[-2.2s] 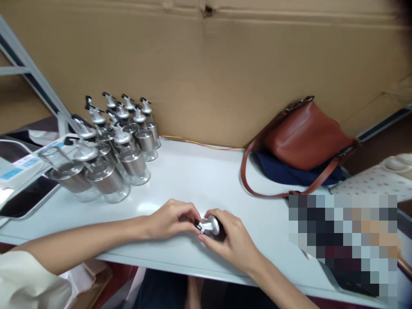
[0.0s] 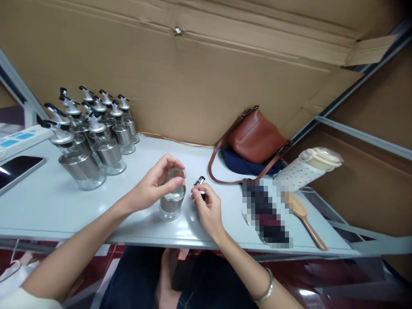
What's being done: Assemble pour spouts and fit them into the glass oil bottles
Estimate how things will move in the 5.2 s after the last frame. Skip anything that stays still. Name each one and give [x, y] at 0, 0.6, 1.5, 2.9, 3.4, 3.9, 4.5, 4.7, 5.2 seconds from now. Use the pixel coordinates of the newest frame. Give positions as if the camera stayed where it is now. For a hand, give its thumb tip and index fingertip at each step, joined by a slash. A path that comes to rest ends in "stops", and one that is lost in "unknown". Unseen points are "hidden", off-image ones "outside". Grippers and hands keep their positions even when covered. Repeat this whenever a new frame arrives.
silver and black pour spout: [200, 188] [204, 181] [176, 165] [105, 143] [103, 137] [103, 132] [103, 132] [114, 133] [172, 156]
glass oil bottle with steel sleeve: [172, 196] [171, 195] [171, 196] [116, 172] [113, 166] [114, 160] [114, 160] [122, 161] [169, 184]
left hand: [182, 178]/[182, 172] [182, 170]/[185, 173] [169, 153]/[183, 167] [100, 136]/[104, 145] [103, 132]/[104, 140] [101, 156]/[78, 144] [125, 141]/[92, 109] [133, 137]/[112, 123] [180, 162]/[180, 154]
right hand: [194, 189]/[191, 193] [199, 184]/[198, 177] [167, 179]/[161, 167] [101, 159]/[99, 146] [100, 151]/[97, 138] [132, 200]/[134, 174] [167, 251]/[157, 215] [167, 249]/[157, 215] [167, 247]/[158, 216]

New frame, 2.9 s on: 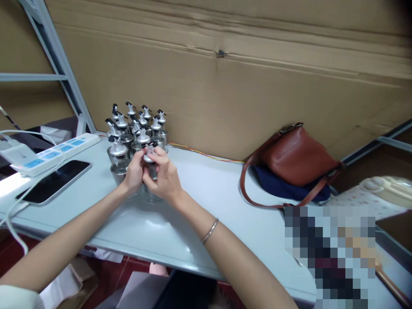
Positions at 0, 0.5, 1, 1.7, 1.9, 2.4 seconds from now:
silver and black pour spout: [150, 155] [147, 149] [148, 144] [148, 144] [159, 146] [215, 174]
glass oil bottle with steel sleeve: [152, 183] [148, 176] [150, 171] [150, 171] [158, 172] [203, 201]
left hand: [146, 148]/[148, 156] [148, 144]/[146, 152] [154, 171]/[142, 160] [168, 154]/[146, 125] [178, 152]/[161, 138] [227, 183]/[227, 173]
right hand: [144, 170]/[145, 158] [143, 162]/[141, 150] [173, 217]/[172, 188] [202, 281]/[192, 235] [202, 278]/[192, 235] [202, 275]/[192, 237]

